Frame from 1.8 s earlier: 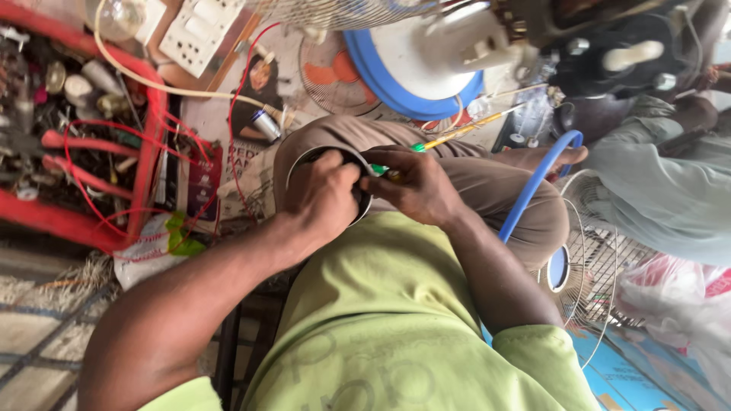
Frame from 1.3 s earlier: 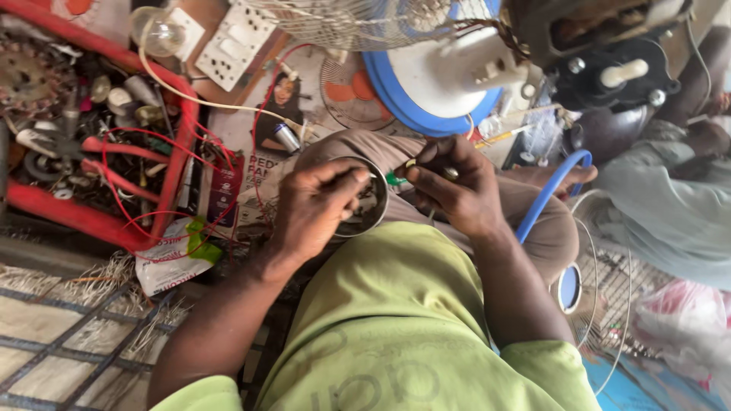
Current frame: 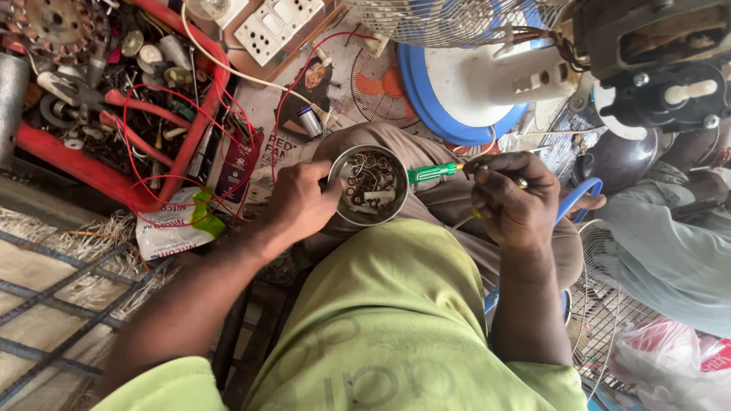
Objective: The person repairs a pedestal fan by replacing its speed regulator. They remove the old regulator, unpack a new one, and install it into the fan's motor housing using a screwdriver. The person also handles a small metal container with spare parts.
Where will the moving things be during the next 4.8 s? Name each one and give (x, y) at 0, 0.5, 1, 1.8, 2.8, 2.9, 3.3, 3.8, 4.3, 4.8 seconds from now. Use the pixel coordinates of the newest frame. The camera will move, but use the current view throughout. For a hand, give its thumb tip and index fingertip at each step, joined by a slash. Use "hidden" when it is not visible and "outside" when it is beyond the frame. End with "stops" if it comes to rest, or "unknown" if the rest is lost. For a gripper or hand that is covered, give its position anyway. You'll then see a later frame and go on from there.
small round metal container of spare parts: (369, 186) (289, 145) (126, 138) hidden hidden hidden hidden hidden hidden hidden
blue and white fan with wire guard: (548, 69) (548, 69) (548, 69) (548, 69) (548, 69) (548, 69) (548, 69) (548, 69) (548, 69) outside
yellow-handled screwdriver: (484, 210) (488, 205) (500, 197) (527, 241) (479, 228) (476, 225) (477, 222) (493, 213) hidden hidden
left hand: (344, 180)/(330, 179) (254, 156)/(257, 141) (129, 154)/(122, 142) (125, 125)/(107, 117) (279, 54)/outside (274, 53)/outside (307, 43)/outside (273, 72)/outside (557, 194)/(711, 118) (587, 72)/(716, 9)
right hand: (488, 175)/(491, 173) (506, 163)/(509, 165) (531, 132)/(533, 142) (574, 194)/(578, 182) (507, 178)/(506, 166) (503, 175)/(502, 161) (508, 172)/(505, 159) (530, 166)/(528, 158) (516, 104)/(568, 53) (498, 64)/(538, 2)

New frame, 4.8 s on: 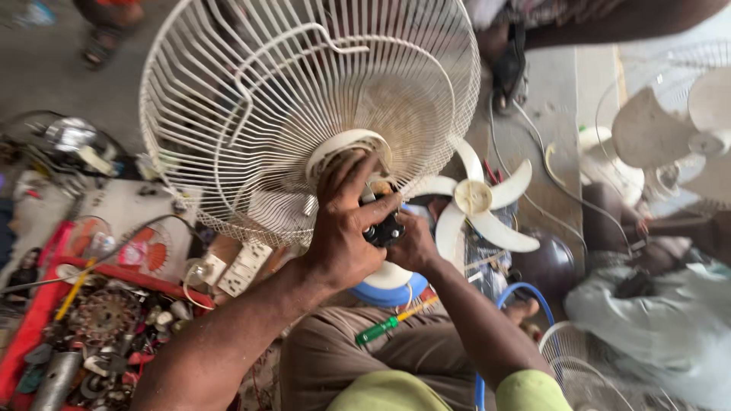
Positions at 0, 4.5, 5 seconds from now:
blue and white fan with wire guard: (354, 183) (331, 266) (352, 263)
yellow-handled screwdriver: hidden (308, 203) (345, 212)
right hand: (364, 246)/(365, 212) (270, 207)/(283, 197) (306, 209)/(314, 197)

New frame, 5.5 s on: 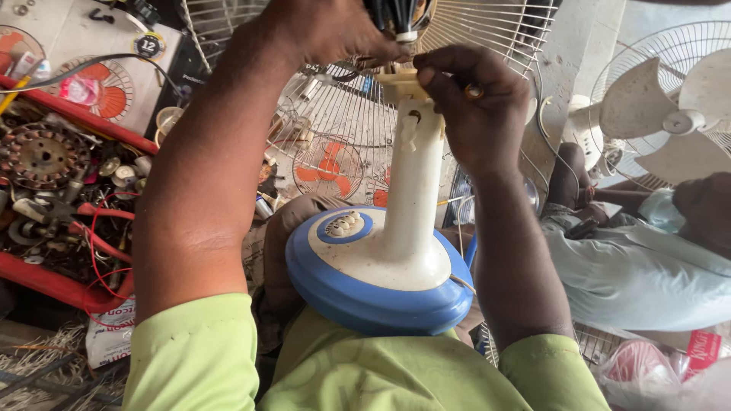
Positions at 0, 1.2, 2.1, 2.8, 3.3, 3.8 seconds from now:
blue and white fan with wire guard: (411, 148) (422, 154) (409, 159) (422, 169) (427, 168) (412, 166)
yellow-handled screwdriver: (472, 91) hidden (403, 146) (458, 146) (492, 166) (439, 133)
left hand: (410, 55)/(390, 14) (434, 58)/(424, 9) (440, 57)/(423, 28) (426, 65)/(417, 42) (429, 78)/(429, 30) (424, 71)/(420, 40)
right hand: (427, 73)/(433, 60) (443, 61)/(437, 65) (451, 69)/(439, 71) (502, 91)/(493, 88) (507, 156)/(510, 150) (436, 148)/(446, 126)

